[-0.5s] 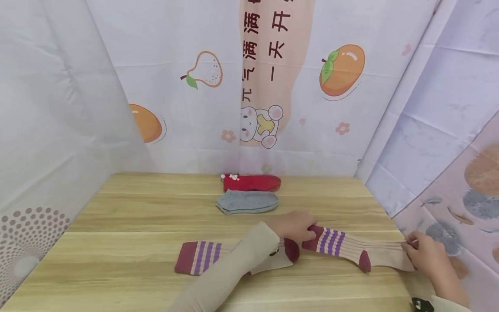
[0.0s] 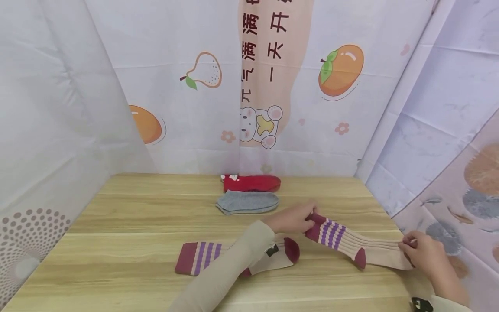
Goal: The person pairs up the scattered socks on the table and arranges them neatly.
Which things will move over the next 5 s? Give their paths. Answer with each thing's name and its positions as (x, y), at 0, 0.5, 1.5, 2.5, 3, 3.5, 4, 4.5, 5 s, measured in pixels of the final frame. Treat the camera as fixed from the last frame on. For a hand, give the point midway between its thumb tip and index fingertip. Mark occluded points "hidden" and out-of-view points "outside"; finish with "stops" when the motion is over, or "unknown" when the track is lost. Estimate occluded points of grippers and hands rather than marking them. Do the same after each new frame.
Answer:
beige sock with purple stripes: (355, 245) (349, 243) (315, 230) (288, 230) (272, 233) (252, 244) (242, 257) stops
beige sock with purple stripes: (226, 248) (226, 248) (226, 248) (226, 248) (226, 248) (226, 248) (226, 248) (226, 248) (222, 278)
left hand: (315, 222) (308, 222) (265, 218) (233, 217) (219, 219) (191, 239) (182, 253) (187, 248) (213, 277)
right hand: (404, 245) (399, 244) (359, 223) (335, 222) (319, 225) (297, 230) (285, 242) (287, 240) (268, 269)

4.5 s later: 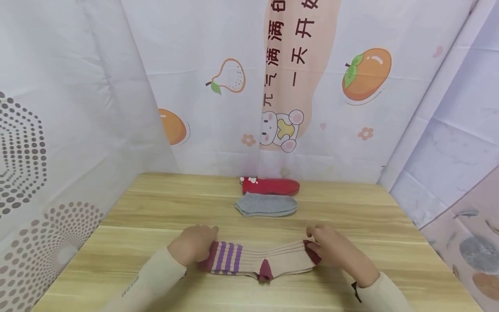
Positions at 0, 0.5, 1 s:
beige sock with purple stripes: (261, 260) (261, 258) (265, 241)
beige sock with purple stripes: (254, 276) (254, 276) (258, 255)
left hand: (209, 247) (233, 276) (239, 261)
right hand: (307, 245) (287, 273) (288, 256)

